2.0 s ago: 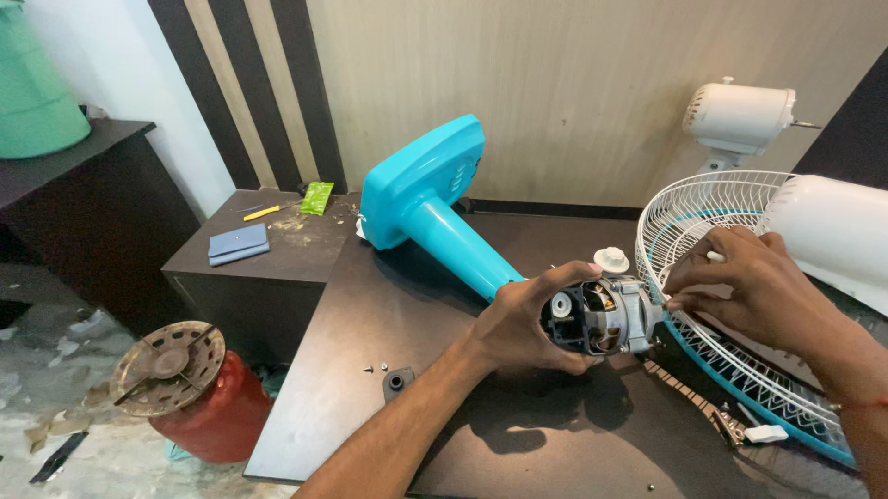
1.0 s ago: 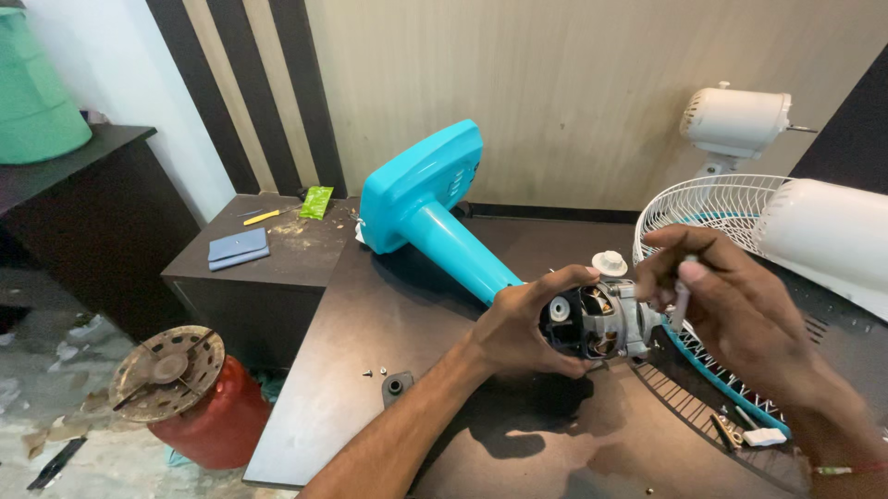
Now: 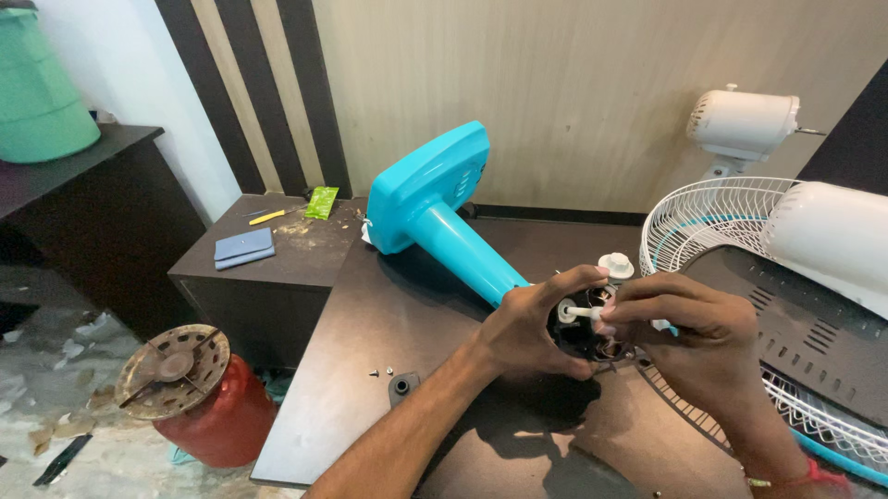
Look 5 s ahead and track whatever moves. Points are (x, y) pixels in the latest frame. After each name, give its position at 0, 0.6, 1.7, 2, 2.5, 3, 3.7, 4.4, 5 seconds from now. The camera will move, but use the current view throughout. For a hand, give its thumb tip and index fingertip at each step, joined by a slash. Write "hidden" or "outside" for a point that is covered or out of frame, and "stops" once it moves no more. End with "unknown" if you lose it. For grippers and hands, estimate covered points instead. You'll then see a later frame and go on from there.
metal fan motor: (605, 330) (598, 329) (600, 324) (598, 327) (604, 327) (617, 325) (626, 324) (594, 366) (592, 377)
white plastic gear shaft: (584, 313) (579, 312) (570, 312) (566, 316) (567, 315) (568, 319) (568, 314) hidden hidden
left hand: (596, 377)/(598, 268) (593, 376)/(598, 268) (593, 372)/(598, 267) (592, 369)/(598, 267) (592, 371)/(599, 265) (596, 374)/(608, 275) (600, 360)/(607, 279) (566, 393)/(587, 334) (544, 404)/(577, 358)
right hand: (609, 327)/(608, 313) (598, 332)/(606, 316) (588, 333)/(594, 329) (577, 336)/(592, 338) (619, 314)/(615, 295) (698, 378)/(720, 337) (741, 435)/(751, 356) (619, 403)/(595, 321) (608, 427)/(594, 345)

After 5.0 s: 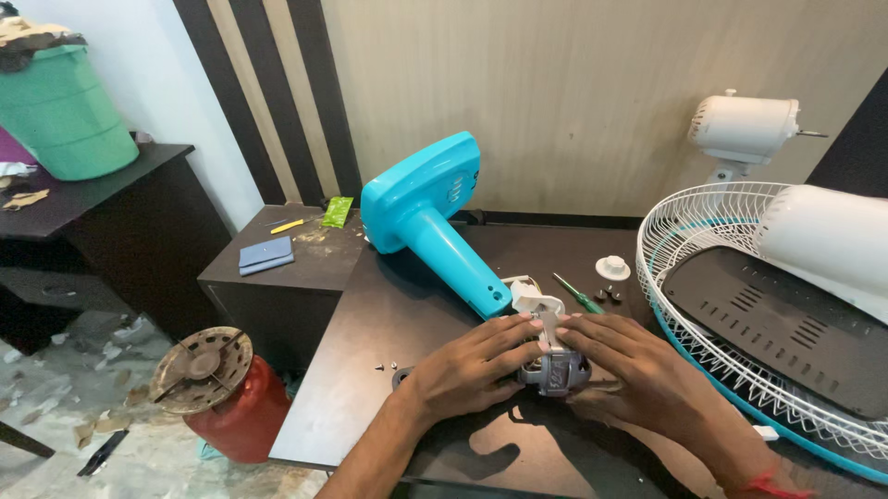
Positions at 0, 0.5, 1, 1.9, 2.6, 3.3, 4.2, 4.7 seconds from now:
metal fan motor: (554, 360) (554, 357) (528, 352) stops
black gearbox cover: (401, 376) (401, 376) (401, 376) (413, 385) (531, 385) (508, 370) (500, 356) (500, 353)
left hand: (519, 389)/(543, 344) (508, 400)/(528, 349) (393, 365)/(361, 333) (385, 379)/(370, 357) (450, 410)/(440, 385) (500, 406)/(484, 341) (493, 390)/(485, 346) (493, 370)/(484, 346)
right hand: (577, 410)/(562, 335) (596, 401)/(592, 327) (593, 343)/(605, 314) (412, 413)/(405, 348) (561, 387)/(557, 364) (532, 370)/(527, 347) (519, 362)/(513, 342) (515, 359)/(514, 344)

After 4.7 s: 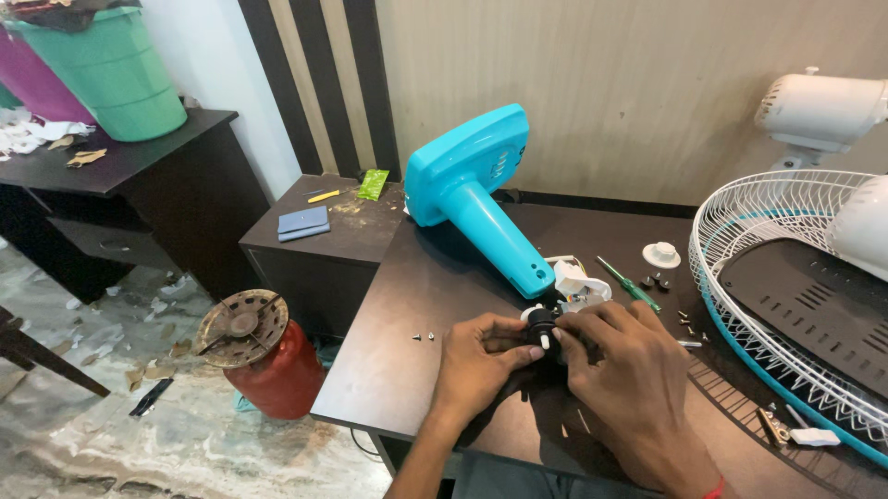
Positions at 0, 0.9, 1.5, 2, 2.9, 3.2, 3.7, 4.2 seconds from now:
small silver screw: (431, 335) (431, 335) (431, 335) (431, 335) hidden hidden (527, 355) hidden
left hand: (537, 351)/(528, 327) (542, 344)/(538, 318) (523, 325)/(505, 296) (403, 325)/(392, 298) (413, 340)/(407, 319) (416, 338)/(405, 315) (530, 378)/(523, 352) (548, 340)/(542, 329)
right hand: (564, 341)/(563, 326) (574, 342)/(552, 316) (584, 343)/(594, 315) (479, 388)/(474, 339) (459, 362)/(434, 343) (479, 371)/(453, 349) (536, 359)/(563, 334) (613, 322)/(627, 286)

